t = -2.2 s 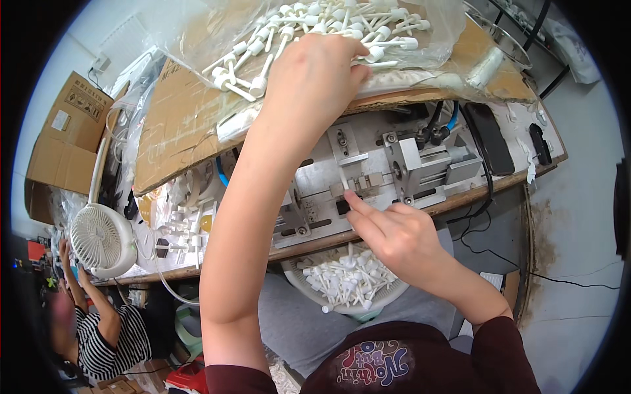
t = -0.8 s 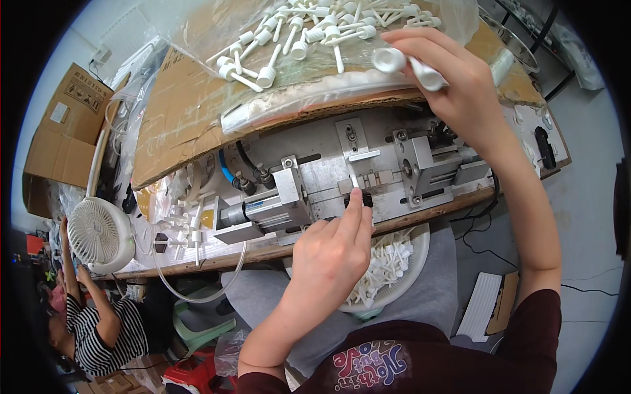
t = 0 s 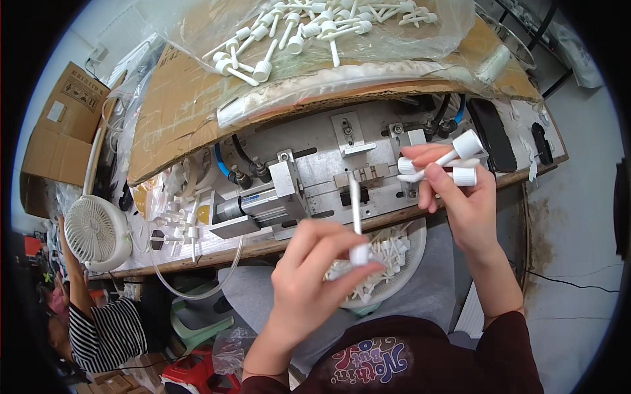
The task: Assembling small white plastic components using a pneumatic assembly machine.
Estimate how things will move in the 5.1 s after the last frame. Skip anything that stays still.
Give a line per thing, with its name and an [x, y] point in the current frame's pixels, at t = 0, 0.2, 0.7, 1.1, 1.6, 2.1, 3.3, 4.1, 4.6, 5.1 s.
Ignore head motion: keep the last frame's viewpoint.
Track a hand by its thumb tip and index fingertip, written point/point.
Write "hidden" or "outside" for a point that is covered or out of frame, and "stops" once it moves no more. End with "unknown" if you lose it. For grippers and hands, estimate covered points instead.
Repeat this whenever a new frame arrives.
bunch of white plastic applicator caps: [444, 164] [444, 170] [409, 182] [446, 189] [424, 195] [443, 178] [354, 195] hidden hidden hidden
white plastic applicator cap: [357, 222] [350, 186] [354, 196] hidden hidden hidden hidden hidden hidden hidden
white plastic applicator cap: hidden hidden [397, 243] [348, 179] [354, 196] hidden hidden hidden hidden hidden
white plastic applicator cap: hidden hidden hidden hidden [394, 239] [349, 177] hidden hidden hidden hidden
white plastic applicator cap: hidden hidden hidden hidden hidden hidden [270, 52] [345, 167] hidden hidden
bunch of white plastic applicator caps: hidden hidden hidden hidden hidden hidden hidden [361, 27] [401, 51] [435, 194]
left hand: [375, 261]/[372, 233] [361, 230]/[361, 211] [387, 268]/[389, 229] [355, 232]/[360, 209] [382, 251]/[385, 222] [359, 226]/[359, 206] [267, 65]/[265, 30] [355, 227]/[358, 206] [366, 220]/[364, 191] [356, 233]/[358, 212]
right hand: [427, 168]/[411, 162] [438, 170]/[421, 166] [405, 222]/[394, 195] [422, 188]/[423, 165] [404, 205]/[398, 205] [464, 188]/[432, 157] [369, 124]/[363, 106] [374, 25]/[367, 14] [380, 22]/[377, 47] [427, 153]/[413, 187]

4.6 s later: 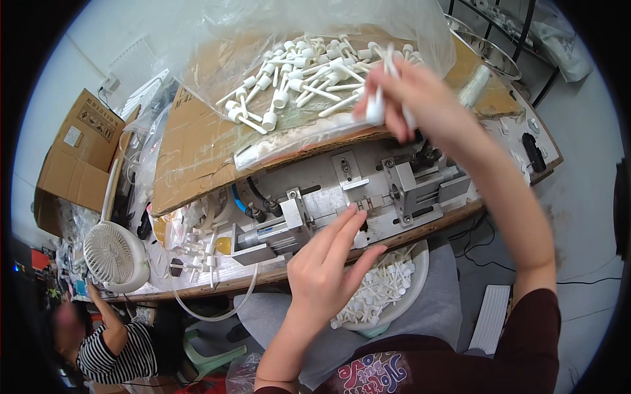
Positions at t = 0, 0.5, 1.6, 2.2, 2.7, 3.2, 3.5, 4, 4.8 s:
bunch of white plastic applicator caps: [386, 96] [424, 217] hidden hidden hidden hidden hidden hidden hidden
bunch of white plastic applicator caps: hidden [360, 95] [354, 93] [371, 97] [391, 226] [431, 217] [437, 221] [406, 265] [436, 241]
white plastic applicator cap: hidden hidden hidden hidden [331, 206] [351, 218] [351, 208] [353, 221] hidden
white plastic applicator cap: hidden hidden hidden hidden hidden hidden hidden [385, 240] [352, 208]
left hand: [367, 244]/[362, 219] [359, 256]/[360, 238] [364, 251]/[363, 233] [363, 250]/[363, 232] [369, 237]/[354, 213] [356, 260]/[358, 240] [361, 252]/[362, 232] [385, 282]/[382, 245] [361, 250]/[360, 230]
right hand: [366, 72]/[366, 94] [414, 183]/[405, 213] [353, 100]/[362, 82] [355, 105]/[361, 90] [371, 236]/[359, 202] [427, 215]/[420, 189] [429, 232]/[436, 197] [390, 272]/[398, 232] [421, 240]/[418, 201]

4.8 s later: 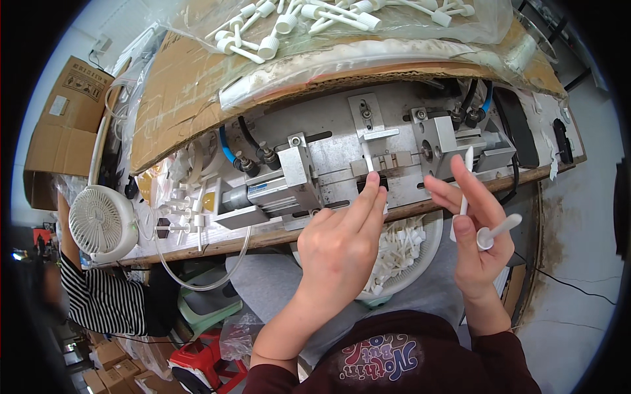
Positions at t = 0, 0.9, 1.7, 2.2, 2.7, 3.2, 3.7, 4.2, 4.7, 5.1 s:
bunch of white plastic applicator caps: [477, 225] [479, 203] [455, 187] [370, 168] [366, 159] hidden hidden hidden hidden hidden
white plastic applicator cap: hidden [370, 166] [381, 184] hidden hidden hidden hidden hidden hidden hidden
white plastic applicator cap: hidden hidden hidden [352, 26] [279, 34] [352, 179] [371, 160] hidden hidden hidden
bunch of white plastic applicator caps: hidden hidden hidden hidden [361, 15] [357, 15] outside [419, 176] [464, 195] [447, 187]
white plastic applicator cap: hidden hidden hidden hidden hidden hidden hidden [368, 160] [370, 166] [372, 181]
left hand: [377, 217]/[378, 192] [373, 222]/[382, 196] [359, 123]/[363, 86] [337, 23]/[339, 8] [316, 24]/[305, 14] [354, 230]/[358, 199] [379, 216]/[382, 194] [388, 218]/[382, 187] [379, 219]/[382, 198] [403, 237]/[403, 213]
right hand: [458, 218]/[458, 167] [486, 208]/[453, 227] [453, 216]/[453, 184] [391, 210]/[379, 191] [392, 214]/[376, 184] [379, 17]/outside outside [394, 198]/[383, 181] [445, 190]/[423, 212] [427, 196]/[417, 208]

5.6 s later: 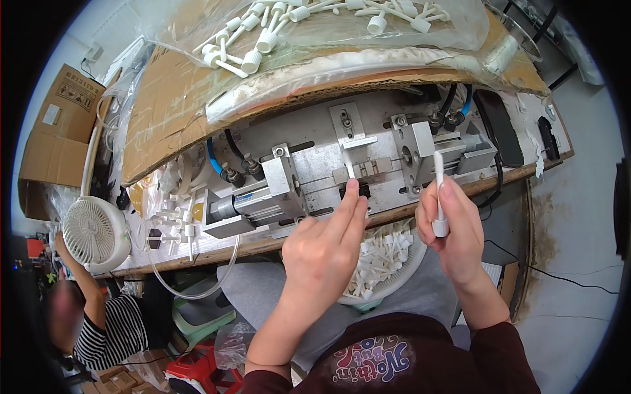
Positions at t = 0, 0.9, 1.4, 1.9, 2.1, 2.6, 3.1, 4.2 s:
bunch of white plastic applicator caps: [440, 197] [352, 203] [351, 165] [354, 181] [354, 181] hidden hidden hidden
bunch of white plastic applicator caps: hidden [389, 14] [373, 26] outside [382, 26] [440, 188] [432, 214] [436, 215]
white plastic applicator cap: hidden hidden hidden hidden hidden [409, 194] [398, 226] [355, 201]
left hand: [361, 225]/[361, 204] [368, 244]/[360, 217] [363, 222]/[362, 200] [363, 203]/[340, 160] [325, 150]/[284, 92] [362, 229]/[362, 206] [380, 240]/[384, 211] [383, 257]/[387, 236]
right hand: [450, 181]/[430, 221] [420, 51]/[397, 24] [395, 20]/[379, 15] outside [374, 7]/[361, 8] [433, 158]/[424, 155] [414, 194]/[407, 190] [408, 182]/[392, 173]

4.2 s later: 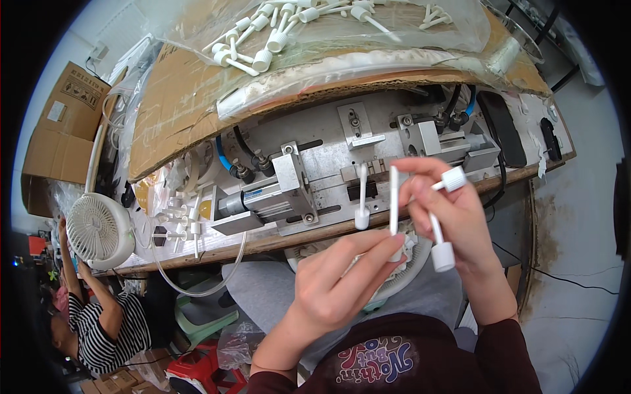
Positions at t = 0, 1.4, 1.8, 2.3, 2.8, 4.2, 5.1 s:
bunch of white plastic applicator caps: [442, 212] [472, 160] [416, 185] [356, 165] [361, 189] hidden hidden
white plastic applicator cap: hidden hidden [264, 55] [266, 55] [291, 103] [361, 172] hidden
bunch of white plastic applicator caps: hidden hidden hidden hidden hidden [389, 196] [444, 182]
left hand: [389, 254]/[394, 233] [369, 224]/[372, 204] [366, 218]/[364, 193] [279, 62]/[259, 56] [315, 141]/[302, 110] [376, 236]/[375, 203] [371, 220]/[369, 196]
right hand: [414, 180]/[398, 171] [501, 174]/[451, 111] [411, 223]/[421, 195] [380, 219]/[380, 212] [333, 19]/outside [393, 217]/[376, 191] [427, 223]/[427, 178]

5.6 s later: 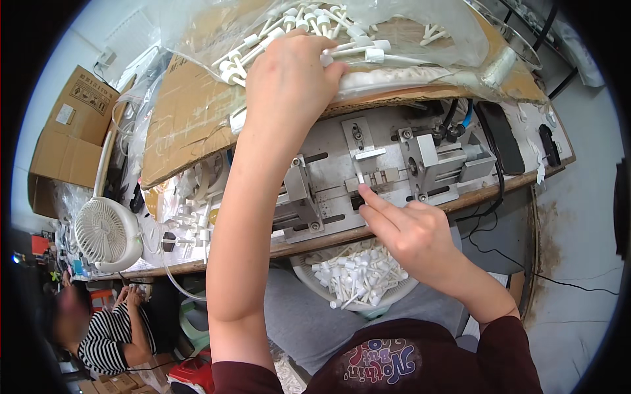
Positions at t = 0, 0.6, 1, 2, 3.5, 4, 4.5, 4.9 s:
white plastic applicator cap: [326, 59] [356, 184] [360, 180] hidden hidden hidden hidden hidden
bunch of white plastic applicator caps: [379, 53] [379, 53] [368, 53] [440, 213] hidden hidden hidden hidden
small white plastic stem: hidden hidden hidden hidden hidden [382, 35] [557, 109] [518, 109]
left hand: [340, 63]/[327, 45] [354, 228]/[358, 195] [369, 227]/[370, 209] [372, 230]/[375, 209] [386, 273]/[388, 227] [371, 228]/[373, 209] [364, 227]/[365, 208] [371, 295]/[370, 271]
right hand: [382, 229]/[377, 215] [374, 67]/[373, 50] [365, 61]/[371, 51] [437, 187]/[420, 215] [383, 256]/[351, 226] [389, 37]/[396, 35] [558, 111]/[558, 112] [517, 115]/[521, 111]

